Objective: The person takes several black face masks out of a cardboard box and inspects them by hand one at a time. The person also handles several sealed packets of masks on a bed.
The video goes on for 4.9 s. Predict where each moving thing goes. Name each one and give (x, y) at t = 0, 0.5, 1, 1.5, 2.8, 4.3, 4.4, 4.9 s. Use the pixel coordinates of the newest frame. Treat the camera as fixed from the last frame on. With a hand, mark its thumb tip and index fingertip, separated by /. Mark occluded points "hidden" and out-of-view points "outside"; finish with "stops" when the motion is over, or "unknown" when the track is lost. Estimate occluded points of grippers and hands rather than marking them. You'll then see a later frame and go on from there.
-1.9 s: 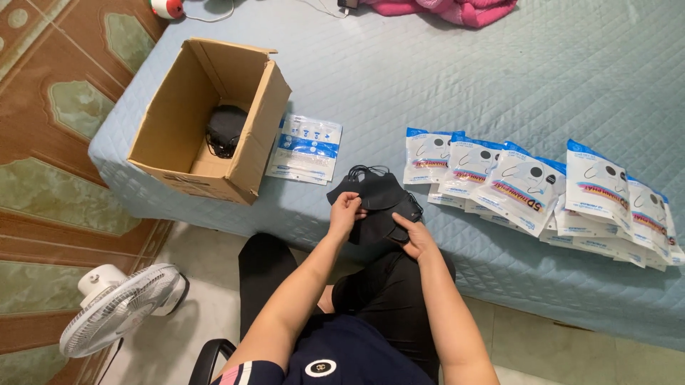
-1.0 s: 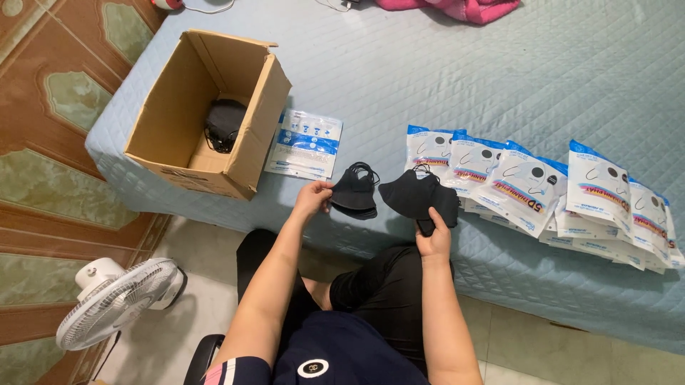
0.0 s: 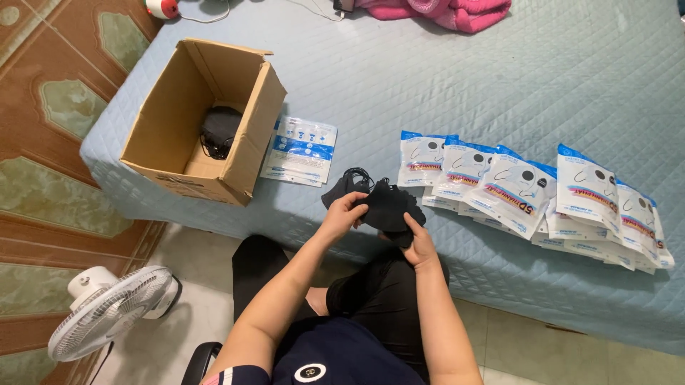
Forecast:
bunch of black face masks: (392, 212) (392, 217) (389, 219) (409, 209) (399, 212) stops
black face mask: hidden hidden hidden hidden hidden (358, 181) (351, 193) (349, 196)
left hand: (365, 208)/(368, 198) (370, 208)/(374, 200) (357, 207)/(356, 197) (331, 189)/(329, 184) (369, 212)/(363, 191) (341, 180)/(339, 175) (335, 188)/(335, 182) (332, 193)/(332, 185)
right hand: (401, 211)/(393, 210) (422, 205)/(388, 205) (395, 219)/(386, 212) (411, 208)/(406, 204) (409, 209)/(400, 206) (408, 208)/(405, 202) stops

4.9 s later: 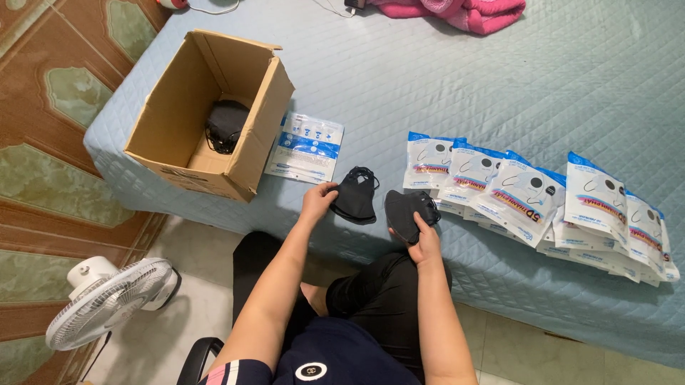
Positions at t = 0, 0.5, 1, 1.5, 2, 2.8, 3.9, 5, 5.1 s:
black face mask: hidden hidden hidden hidden hidden (382, 215) (353, 195) stops
left hand: (337, 193)/(337, 184) (338, 194)/(337, 187) (340, 195)/(335, 185) (374, 211)/(371, 195) (373, 213)/(373, 199) (364, 208)/(367, 204) (333, 193)/(333, 187) stops
right hand: (414, 212)/(413, 206) (413, 212)/(412, 205) (406, 212)/(403, 206) (398, 214)/(397, 206) (396, 215)/(397, 207) (400, 213)/(397, 207) (411, 211)/(409, 205) stops

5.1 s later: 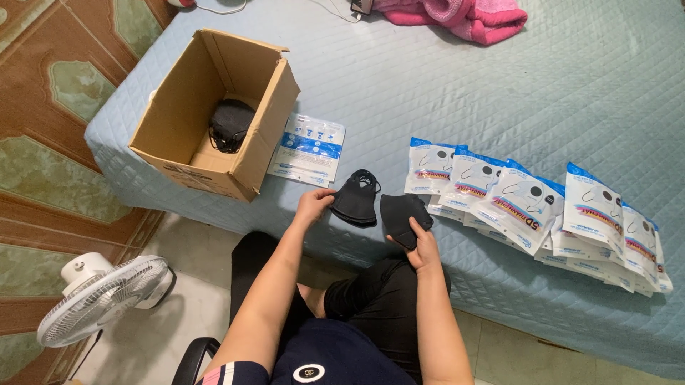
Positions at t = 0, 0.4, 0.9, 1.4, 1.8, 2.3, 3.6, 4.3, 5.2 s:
left hand: (334, 199)/(336, 192) (333, 199)/(335, 191) (333, 199)/(335, 192) (332, 198)/(335, 191) (332, 200)/(334, 192) (332, 199)/(334, 192) (337, 198)/(334, 189) (372, 213)/(371, 207) (335, 196)/(334, 188)

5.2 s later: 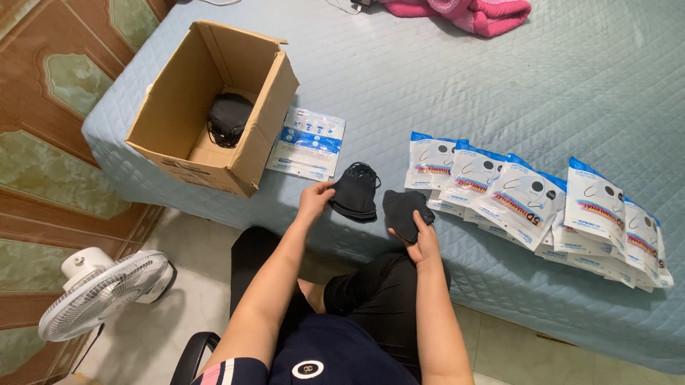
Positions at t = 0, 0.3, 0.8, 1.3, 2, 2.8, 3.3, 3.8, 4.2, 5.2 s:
left hand: (335, 191)/(334, 183) (336, 193)/(337, 184) (336, 193)/(337, 185) (368, 204)/(366, 189) (371, 212)/(371, 206) (334, 193)/(333, 186) (334, 195)/(334, 188) (339, 195)/(336, 185) (374, 210)/(371, 192) (346, 182)/(344, 179)
right hand: (414, 210)/(410, 208) (413, 210)/(409, 207) (409, 212)/(401, 207) (402, 214)/(399, 204) (401, 214)/(398, 207) (411, 211)/(411, 207) (410, 212)/(409, 207) (404, 215)/(400, 209) (399, 217)/(398, 207) (409, 214)/(407, 206)

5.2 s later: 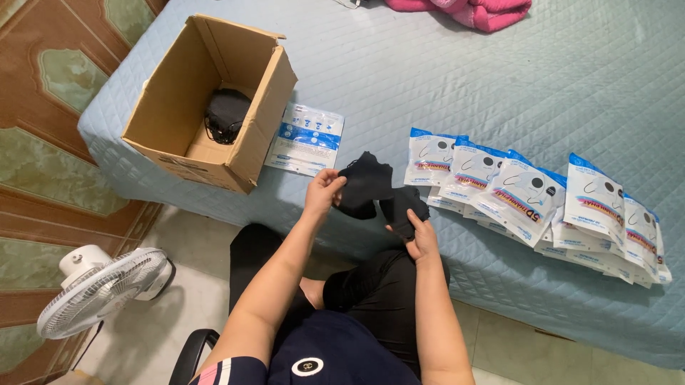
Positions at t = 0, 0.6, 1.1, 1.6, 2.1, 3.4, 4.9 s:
black face mask: (365, 180) (353, 189) (354, 189) (347, 183) (347, 183) hidden hidden
left hand: (345, 179)/(342, 175) (333, 190)/(332, 181) (331, 190)/(329, 181) (362, 200)/(361, 184) (372, 206)/(368, 199) (332, 190)/(332, 179) (340, 324)/(342, 329)
right hand: (408, 210)/(406, 203) (410, 208)/(407, 201) (408, 210)/(402, 203) (398, 213)/(395, 203) (394, 212)/(392, 203) (409, 209)/(408, 203) (416, 209)/(411, 209)

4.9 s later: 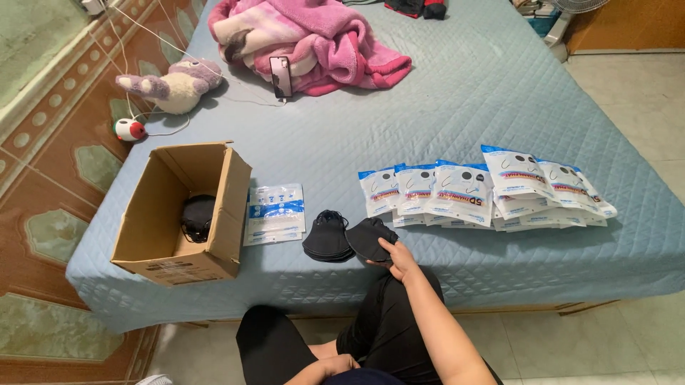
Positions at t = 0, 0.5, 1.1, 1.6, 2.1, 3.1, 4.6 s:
left hand: (357, 380)/(361, 384) (362, 368)/(357, 369) (354, 335)/(347, 349) (341, 363)/(333, 330) (340, 382)/(334, 346) (338, 327)/(341, 315) (300, 227)/(298, 223)
right hand: (378, 237)/(376, 239) (377, 238)/(374, 239) (376, 240)/(371, 239) (375, 241)/(370, 239) (379, 238)/(375, 234) (367, 247)/(363, 238) (376, 240)/(373, 234)

